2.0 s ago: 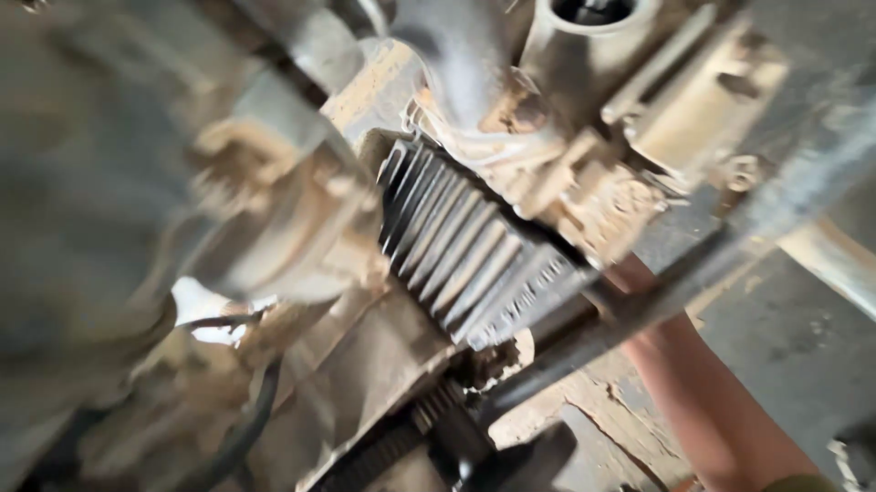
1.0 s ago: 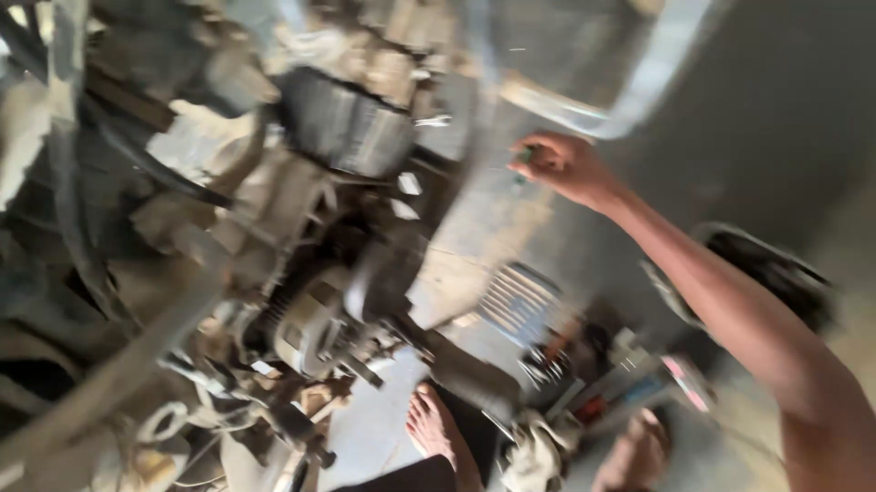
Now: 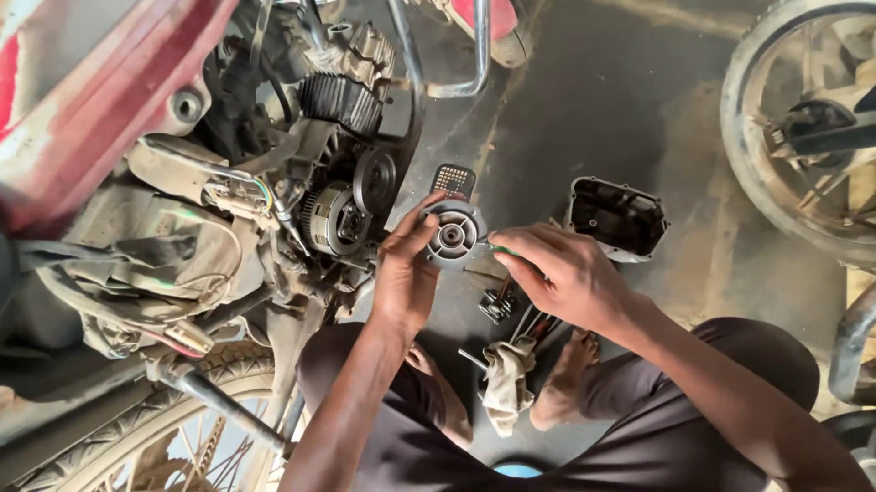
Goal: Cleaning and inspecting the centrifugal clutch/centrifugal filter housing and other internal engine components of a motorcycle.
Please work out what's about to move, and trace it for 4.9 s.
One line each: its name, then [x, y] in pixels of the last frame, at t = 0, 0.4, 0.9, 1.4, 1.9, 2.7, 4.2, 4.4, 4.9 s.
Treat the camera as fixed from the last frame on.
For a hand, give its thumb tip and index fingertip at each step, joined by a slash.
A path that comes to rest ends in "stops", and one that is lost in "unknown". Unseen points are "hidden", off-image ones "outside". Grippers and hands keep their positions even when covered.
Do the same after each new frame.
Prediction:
round metal centrifugal filter cover: [452, 235] [465, 235] [479, 231] [485, 232] [484, 233] [481, 229] [475, 237] stops
small green screwdriver: [501, 249] [510, 235] [520, 225] [516, 234] [513, 237] [502, 245] [493, 252] [501, 241] [494, 256]
left hand: [434, 218]/[444, 193] [448, 210]/[467, 189] [461, 204]/[483, 182] [462, 200]/[494, 181] [454, 198]/[493, 183] [470, 204]/[498, 181] [464, 207]/[498, 186] [471, 210]/[501, 188] [476, 211]/[504, 192]
right hand: [500, 257]/[497, 240] [519, 247]/[514, 230] [525, 230]/[519, 214] [522, 240]/[519, 224] [521, 244]/[518, 226] [513, 262]/[508, 239] [511, 268]/[500, 254] [517, 253]/[505, 239] [512, 267]/[499, 255]

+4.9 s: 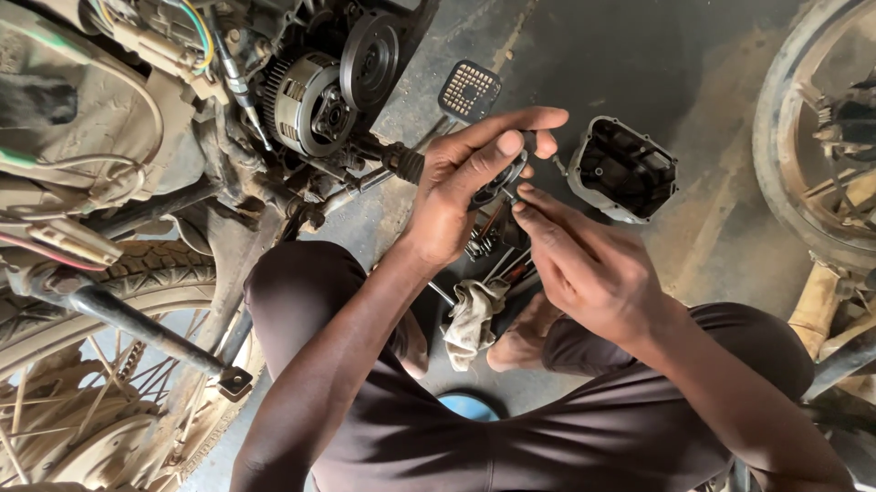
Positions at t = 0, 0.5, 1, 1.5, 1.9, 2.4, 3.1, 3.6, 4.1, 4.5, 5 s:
small green screwdriver: [516, 204] [521, 194] [521, 195] [523, 186] [521, 195] [519, 207] [518, 198] [500, 206] [511, 199] hidden hidden
left hand: [513, 139]/[549, 120] [519, 145]/[554, 124] [519, 141]/[551, 126] [514, 138]/[548, 118] [512, 136]/[543, 117] [480, 125]/[527, 103] [487, 112]/[532, 104] [491, 119]/[538, 113] [485, 116]/[530, 107] [498, 147]/[542, 138] [491, 162]/[534, 141]
right hand: [534, 222]/[524, 204] [538, 214]/[528, 197] [534, 218]/[528, 204] [543, 217]/[532, 191] [539, 218]/[531, 198] [530, 224]/[524, 192] [526, 221]/[533, 185] [513, 234]/[513, 206] [529, 226]/[524, 191] [508, 242]/[515, 213] [494, 252]/[501, 224]

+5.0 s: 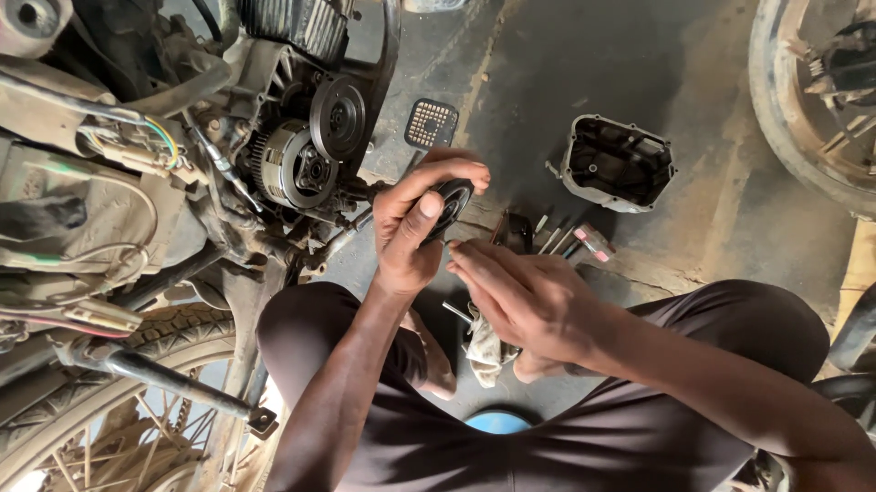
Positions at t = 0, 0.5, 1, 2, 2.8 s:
small green screwdriver: hidden hidden [474, 235] [468, 208] [477, 232]
left hand: [430, 200]/[475, 171] [428, 200]/[472, 169] [415, 189]/[468, 167] [404, 165]/[483, 155] [410, 165]/[491, 160]
right hand: [463, 277]/[461, 251] [471, 257]/[463, 229] [471, 248]/[454, 219] [479, 216]/[470, 189] [474, 235]/[464, 213]

